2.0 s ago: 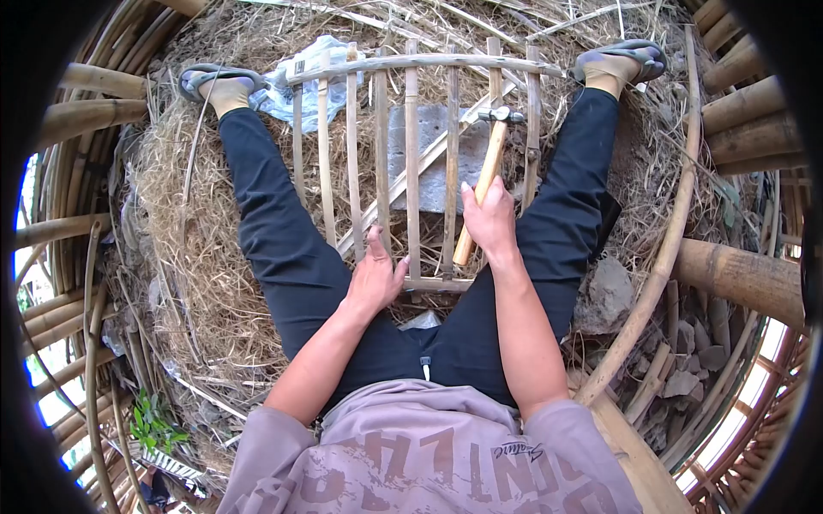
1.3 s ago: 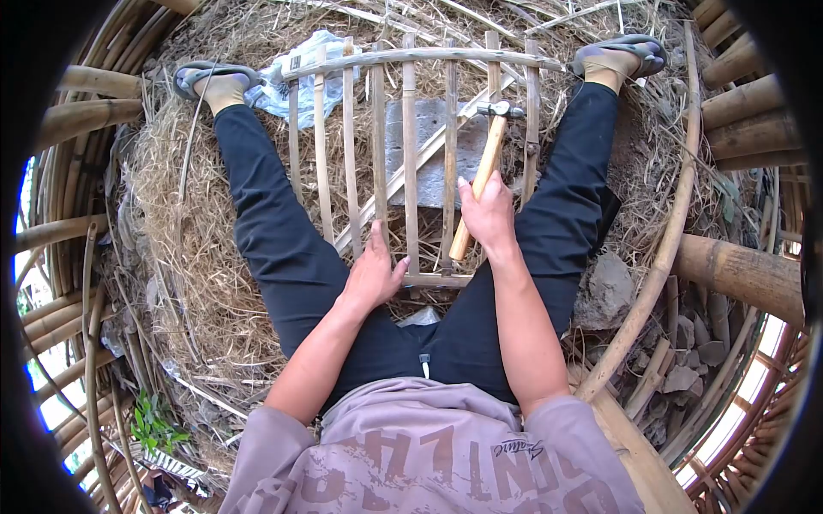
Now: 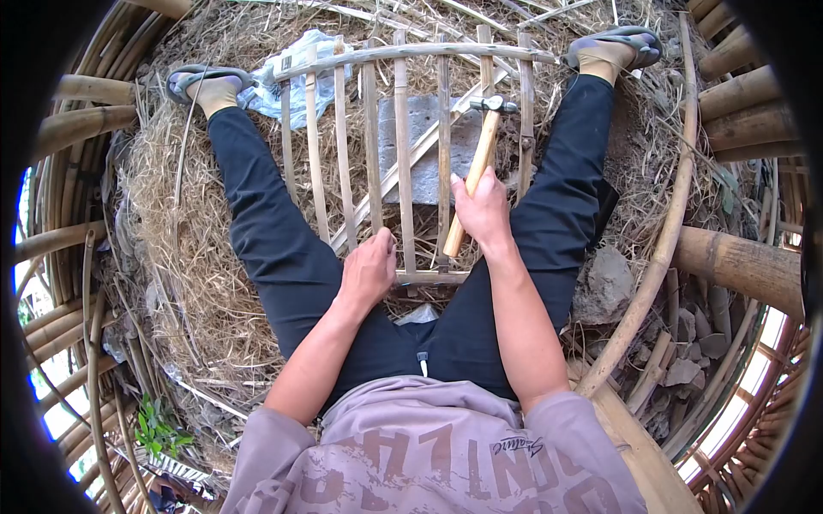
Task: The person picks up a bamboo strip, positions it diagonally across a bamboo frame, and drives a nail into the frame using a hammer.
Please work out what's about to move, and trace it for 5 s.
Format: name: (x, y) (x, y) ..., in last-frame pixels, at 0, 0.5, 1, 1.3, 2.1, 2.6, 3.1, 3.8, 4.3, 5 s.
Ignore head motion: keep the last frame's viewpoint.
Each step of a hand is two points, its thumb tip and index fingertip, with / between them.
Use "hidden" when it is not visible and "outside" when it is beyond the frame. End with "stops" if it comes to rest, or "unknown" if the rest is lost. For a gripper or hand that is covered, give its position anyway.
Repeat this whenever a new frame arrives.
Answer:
left hand: (393, 252)/(386, 245) (400, 251)/(383, 260) (393, 242)/(384, 251) (391, 242)/(383, 247) (385, 236)/(379, 239) (385, 234)/(379, 236) (396, 247)/(388, 227) (399, 252)/(390, 230) stops

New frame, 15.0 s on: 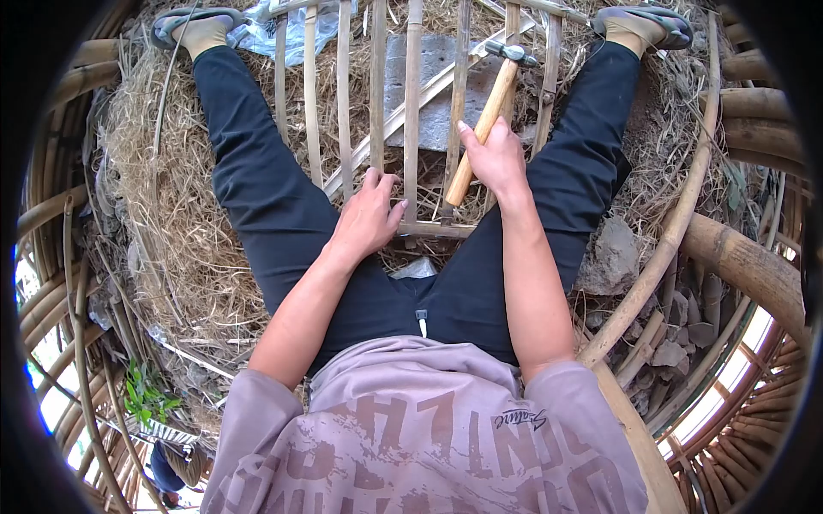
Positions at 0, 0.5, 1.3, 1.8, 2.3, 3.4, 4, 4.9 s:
left hand: (403, 203)/(394, 181) (403, 202)/(395, 182) (403, 202)/(394, 181) (404, 203)/(394, 182) (403, 203)/(393, 183) (402, 203)/(394, 183) (234, 242)/(216, 230) (283, 387)/(284, 397)

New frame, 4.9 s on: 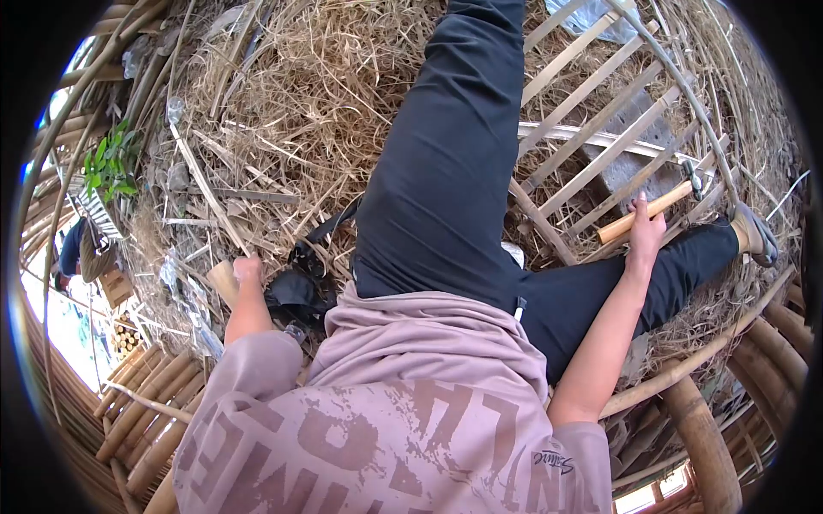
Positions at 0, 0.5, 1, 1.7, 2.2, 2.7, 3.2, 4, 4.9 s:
wooden-handled hammer: (652, 209) (652, 210) (653, 208) (652, 210) (650, 210) (649, 209) (647, 210) (651, 211) (657, 227)
flat bamboo strip: (208, 195) (208, 193) (202, 188) (202, 188) (201, 183) (187, 173) (143, 9) (634, 59) (666, 157)
left hand: (254, 253)/(247, 263) (246, 240)/(239, 247) (237, 236)/(228, 255) (237, 227)/(233, 239) (229, 205)/(229, 219) (188, 178)/(196, 174) (181, 71)/(206, 63) (586, 185)/(587, 195) (596, 257)/(594, 271)
right hand: (641, 193)/(638, 200) (640, 193)/(638, 202) (643, 192)/(640, 199) (641, 194)/(638, 200) (639, 194)/(636, 201) (637, 193)/(634, 203) (637, 195)/(636, 208) (636, 199)/(635, 209) (653, 213)/(648, 221)

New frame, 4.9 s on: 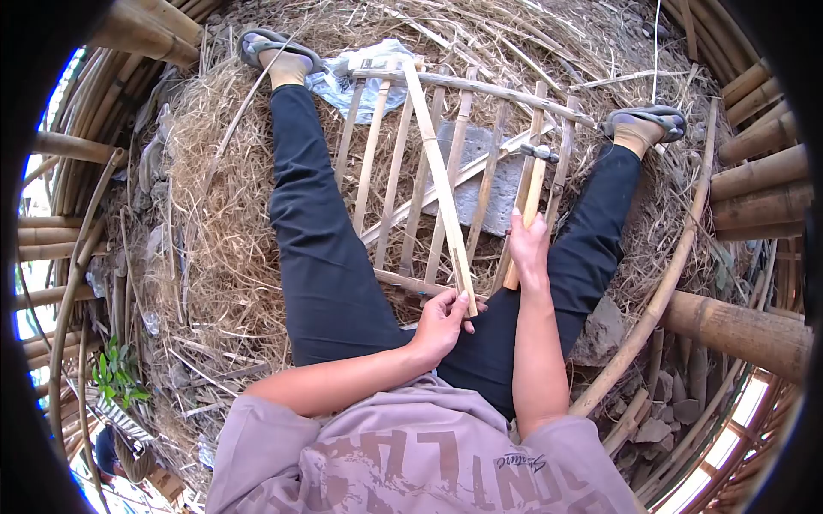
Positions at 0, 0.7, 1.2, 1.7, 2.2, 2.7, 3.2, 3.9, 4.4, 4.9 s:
wooden-handled hammer: (529, 217) (514, 216) (503, 217) (501, 223) (499, 222) (499, 223) (499, 226) (516, 224) (529, 221) (529, 225)
flat bamboo strip: (440, 184) (459, 178) (459, 184) (453, 187) (453, 186) (453, 187) (456, 186) (457, 182) (448, 184) (439, 191)
left hand: (467, 292)/(478, 301) (476, 299)/(485, 309) (477, 300)/(481, 313) (474, 297)/(475, 313) (476, 298)/(477, 308) (478, 303)/(477, 310) (475, 312)/(466, 296) (434, 165)/(455, 152) (434, 161)/(447, 155) (424, 183)/(444, 164)
right hand: (514, 211)/(519, 219) (488, 218)/(494, 219) (472, 234)/(489, 225) (472, 237)/(488, 225) (469, 238)/(487, 225) (468, 239)/(486, 225) (476, 244)/(488, 227) (491, 231)/(505, 231) (503, 221)/(515, 226) (507, 221)/(517, 226)

